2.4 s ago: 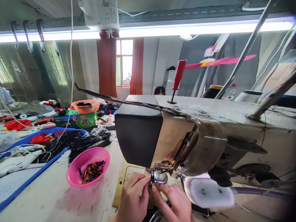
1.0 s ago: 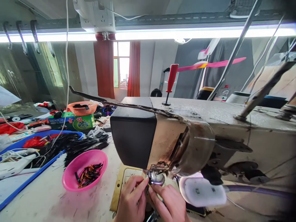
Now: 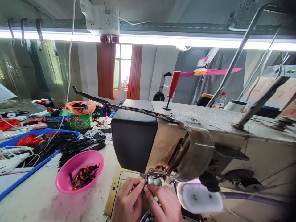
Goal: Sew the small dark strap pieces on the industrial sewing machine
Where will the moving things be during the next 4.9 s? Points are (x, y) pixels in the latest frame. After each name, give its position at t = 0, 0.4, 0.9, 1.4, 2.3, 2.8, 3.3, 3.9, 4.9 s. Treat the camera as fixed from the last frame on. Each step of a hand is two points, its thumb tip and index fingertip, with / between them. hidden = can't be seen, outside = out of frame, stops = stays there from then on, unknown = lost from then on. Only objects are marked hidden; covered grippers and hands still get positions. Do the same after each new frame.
blue-handled thread snips: (146, 216) (148, 220) (145, 220) (141, 221) (156, 209) (157, 208) (155, 206) (162, 211) (163, 209)
left hand: (136, 191)/(146, 182) (137, 190)/(146, 181) (140, 173)/(143, 177) unknown
right hand: (151, 199)/(144, 188) (150, 200)/(145, 191) (151, 201)/(145, 191) (152, 203)/(145, 189) (168, 198)/(152, 180) (164, 198)/(150, 181) (164, 196)/(151, 179) (155, 192)/(149, 184) (158, 196)/(148, 182)

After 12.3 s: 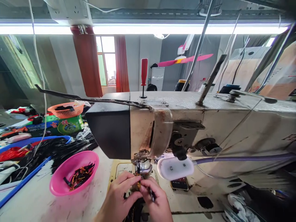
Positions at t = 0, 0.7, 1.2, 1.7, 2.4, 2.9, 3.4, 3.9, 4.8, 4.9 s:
blue-handled thread snips: (151, 194) (143, 194) (144, 187) (143, 184) (143, 183) (142, 202) (142, 203) (139, 200) stops
small dark strap with gold fitting: (139, 184) (138, 173) (139, 171) (140, 168) (142, 166) (136, 169) (138, 171) (138, 173) (139, 171) (138, 170)
left hand: (141, 188)/(143, 179) (132, 169)/(138, 171) (134, 169)/(140, 170) (135, 176)/(142, 171) (137, 173)/(143, 170) (133, 171)/(137, 162) (134, 171)/(140, 172) (131, 175)/(135, 169) (132, 175)/(138, 168) (132, 174)/(138, 169)
right hand: (141, 186)/(136, 186) (145, 180)/(138, 176) (146, 178)/(138, 173) (146, 171)/(139, 166) (149, 169)/(140, 166) (146, 181)/(138, 172) (144, 181)/(138, 174) (144, 184)/(139, 177) stops

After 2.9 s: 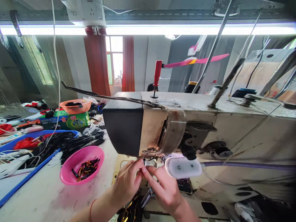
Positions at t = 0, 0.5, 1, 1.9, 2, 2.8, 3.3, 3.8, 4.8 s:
blue-handled thread snips: (148, 197) (147, 199) (144, 196) (144, 196) (144, 196) (145, 196) (143, 192) (144, 194) (155, 183)
left hand: (139, 168)/(144, 160) (140, 167)/(145, 170) (137, 171)/(141, 167) (137, 171)/(143, 166) (137, 171)/(143, 166) (137, 172)/(144, 166) (137, 173)/(145, 166) (145, 149)/(145, 152) (142, 161)/(136, 166)
right hand: (151, 178)/(144, 169) (150, 178)/(144, 171) (149, 181)/(145, 174) (151, 182)/(145, 175) (151, 182)/(145, 176) (148, 182)/(143, 177) (150, 179)/(143, 169) (147, 177)/(143, 170) (161, 177)/(148, 165)

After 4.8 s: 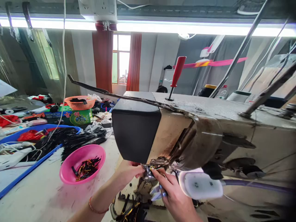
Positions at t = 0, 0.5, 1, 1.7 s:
blue-handled thread snips: (158, 192) (155, 191) (159, 193) (164, 196)

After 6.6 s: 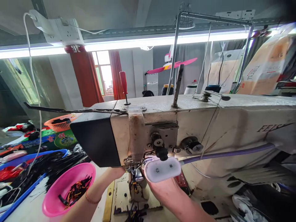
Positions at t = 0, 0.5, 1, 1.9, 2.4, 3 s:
blue-handled thread snips: hidden (155, 204) (151, 200) (144, 194) (140, 204) (143, 205)
small dark strap with gold fitting: hidden hidden (136, 193) (133, 183) (133, 179) (136, 177)

